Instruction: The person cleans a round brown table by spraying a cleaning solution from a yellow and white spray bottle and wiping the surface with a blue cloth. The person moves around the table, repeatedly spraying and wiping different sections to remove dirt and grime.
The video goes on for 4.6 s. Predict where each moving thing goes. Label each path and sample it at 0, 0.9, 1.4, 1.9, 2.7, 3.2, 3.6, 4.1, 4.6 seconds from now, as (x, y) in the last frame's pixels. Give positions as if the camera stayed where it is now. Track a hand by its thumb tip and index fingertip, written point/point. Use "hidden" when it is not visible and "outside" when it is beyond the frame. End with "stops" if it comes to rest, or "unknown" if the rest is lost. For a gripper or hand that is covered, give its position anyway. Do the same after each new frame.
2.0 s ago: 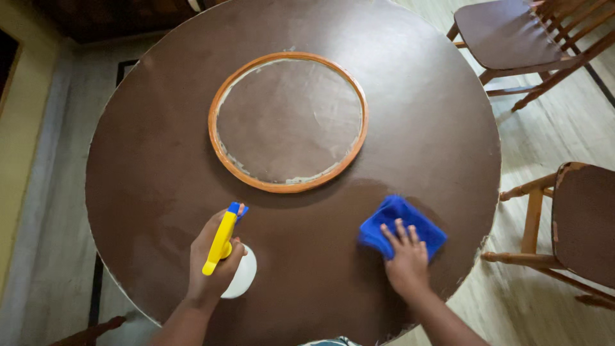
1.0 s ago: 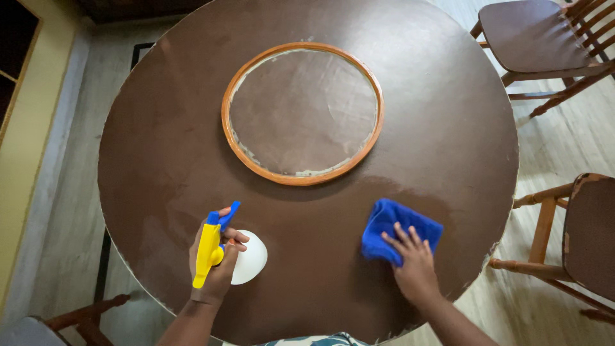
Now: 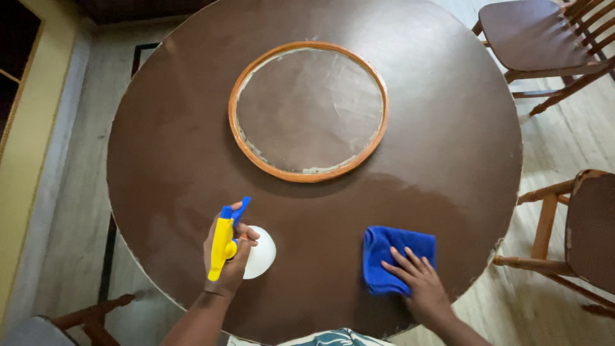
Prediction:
yellow and white spray bottle: (235, 249) (226, 248) (225, 254) (230, 257) (300, 286) (300, 288) (295, 286) (294, 281) (296, 279)
blue cloth: (398, 258) (353, 273) (445, 278) (453, 268) (479, 219) (441, 247) (494, 207) (421, 228) (409, 196)
left hand: (247, 235)/(238, 206) (237, 237)/(235, 207) (236, 243)/(230, 210) (239, 245)/(228, 213) (306, 277)/(295, 242) (306, 277)/(292, 245) (302, 274)/(292, 247) (301, 270)/(300, 254) (303, 267)/(303, 250)
right hand: (405, 293)/(383, 262) (354, 312)/(335, 276) (444, 307)/(430, 276) (442, 298)/(436, 270) (462, 237)/(463, 214) (444, 277)/(426, 250) (481, 228)/(479, 205) (423, 257)/(408, 233) (398, 216)/(394, 194)

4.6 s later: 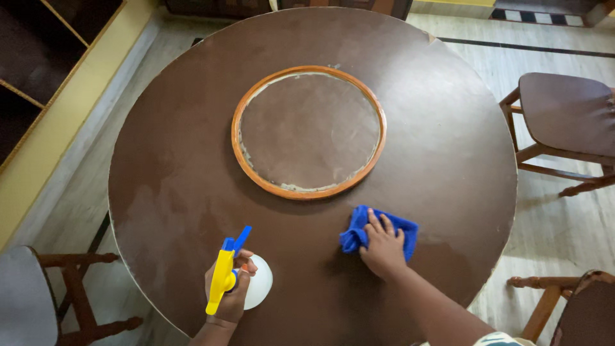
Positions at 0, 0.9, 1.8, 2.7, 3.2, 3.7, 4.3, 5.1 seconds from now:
yellow and white spray bottle: (234, 279) (237, 272) (239, 266) (237, 269) stops
blue cloth: (380, 233) (318, 222) (397, 166) (393, 235) (434, 228) (436, 261) (457, 253) (486, 271)
right hand: (363, 250)/(366, 228) (317, 239)/(295, 220) (390, 185)/(377, 162) (380, 258)/(373, 223) (403, 234)/(419, 209) (417, 283)/(419, 245) (430, 267)/(440, 236) (463, 278)/(471, 248)

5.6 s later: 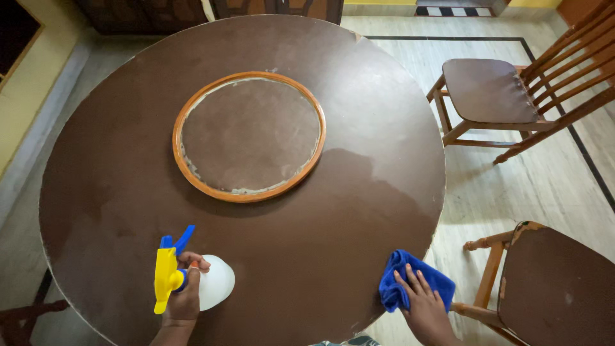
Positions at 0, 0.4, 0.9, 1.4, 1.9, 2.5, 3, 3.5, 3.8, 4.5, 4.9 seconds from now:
yellow and white spray bottle: (185, 279) (189, 279) (184, 280) (184, 274) (190, 268) (192, 269) (226, 269) (294, 274) (298, 273) (299, 257) (297, 258)
blue cloth: (414, 283) (429, 252) (401, 246) (331, 266) (367, 258) (332, 276) (406, 243) (425, 230) (431, 230) (424, 234) (425, 237)
left hand: (196, 269)/(197, 261) (200, 270)/(201, 261) (194, 270)/(196, 260) (194, 265)/(198, 259) (202, 263)/(204, 255) (206, 262)/(207, 255) (237, 261)/(238, 254) (303, 265)/(303, 258) (306, 266)/(306, 257) (307, 249)/(309, 244) (305, 250)/(308, 244)
right hand: (399, 307)/(394, 269) (418, 272)/(414, 239) (383, 266)/(384, 233) (327, 292)/(311, 260) (350, 283)/(348, 249) (321, 299)/(313, 264) (391, 255)/(390, 228) (416, 253)/(407, 223) (421, 253)/(410, 225) (414, 255)/(404, 223) (414, 258)/(407, 227)

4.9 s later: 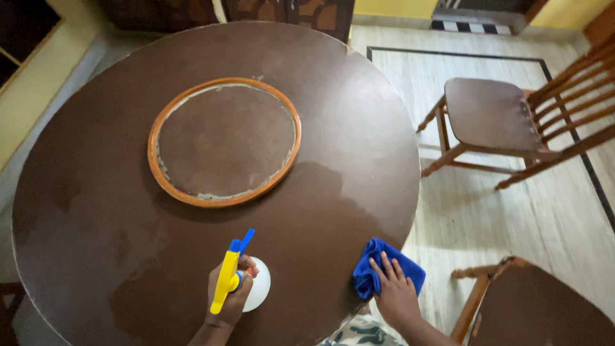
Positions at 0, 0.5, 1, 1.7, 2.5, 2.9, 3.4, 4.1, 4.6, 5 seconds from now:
yellow and white spray bottle: (238, 281) (243, 269) (248, 270) (256, 268) (262, 257) (262, 248) (258, 252) (251, 263) (253, 269) (262, 274)
blue cloth: (387, 270) (405, 230) (408, 236) (372, 201) (318, 158) (308, 148) (314, 135) (373, 174) (404, 216) (409, 207)
left hand: (248, 274)/(252, 268) (253, 260)/(254, 253) (255, 261)/(255, 252) (260, 259)/(258, 248) (264, 251)/(264, 237) (264, 243)/(263, 231) (262, 243)/(260, 233) (256, 252)/(253, 243) (256, 259)/(254, 250) (268, 265)/(267, 257)
right hand: (373, 291)/(371, 257) (399, 253)/(390, 222) (410, 259)/(388, 235) (384, 221)/(353, 206) (320, 173)/(296, 161) (306, 160)/(283, 153) (317, 149)/(292, 137) (376, 192)/(350, 174) (408, 237)/(383, 215) (404, 221)/(390, 196)

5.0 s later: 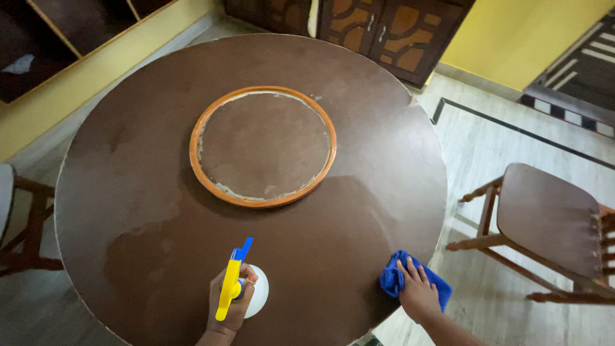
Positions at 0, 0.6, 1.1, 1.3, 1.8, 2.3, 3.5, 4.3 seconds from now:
yellow and white spray bottle: (240, 288) (233, 291) (279, 300) (328, 283) (375, 270) (375, 270) (335, 257) (329, 232)
blue cloth: (414, 280) (405, 309) (423, 293) (435, 281) (440, 272) (438, 270) stops
left hand: (249, 281)/(251, 274) (242, 285)/(247, 271) (287, 297)/(281, 257) (337, 279)/(332, 238) (394, 260)/(393, 239) (395, 257)/(391, 242) (347, 224)/(339, 219) (337, 225)/(331, 217)
right hand: (404, 291)/(399, 260) (393, 326)/(388, 292) (416, 310)/(408, 279) (427, 295)/(417, 267) (440, 286)/(422, 262) (439, 285)/(421, 260) (439, 285)/(421, 260) (433, 287)/(418, 262)

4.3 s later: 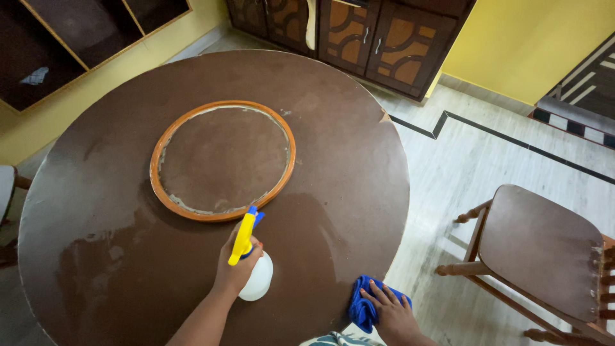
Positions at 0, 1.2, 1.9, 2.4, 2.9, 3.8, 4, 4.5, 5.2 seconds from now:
yellow and white spray bottle: (250, 253) (237, 276) (234, 275) (235, 276) (233, 274) (230, 274) (229, 273) (229, 277) (223, 276)
blue cloth: (378, 303) (341, 282) (363, 251) (386, 245) (369, 218) (399, 206) (395, 227) (379, 269) (375, 273)
left hand: (261, 246)/(255, 237) (246, 274)/(250, 255) (245, 272)/(242, 257) (245, 272)/(243, 260) (243, 271)/(243, 262) (241, 270)/(236, 255) (240, 270)/(238, 256) (240, 276)/(239, 262) (235, 274)/(236, 265)
right hand: (374, 319)/(363, 290) (356, 307)/(324, 293) (368, 277)/(347, 256) (401, 269)/(372, 252) (367, 241)/(350, 222) (394, 225)/(381, 208) (389, 250)/(378, 228) (377, 295)/(359, 274) (374, 299)/(355, 276)

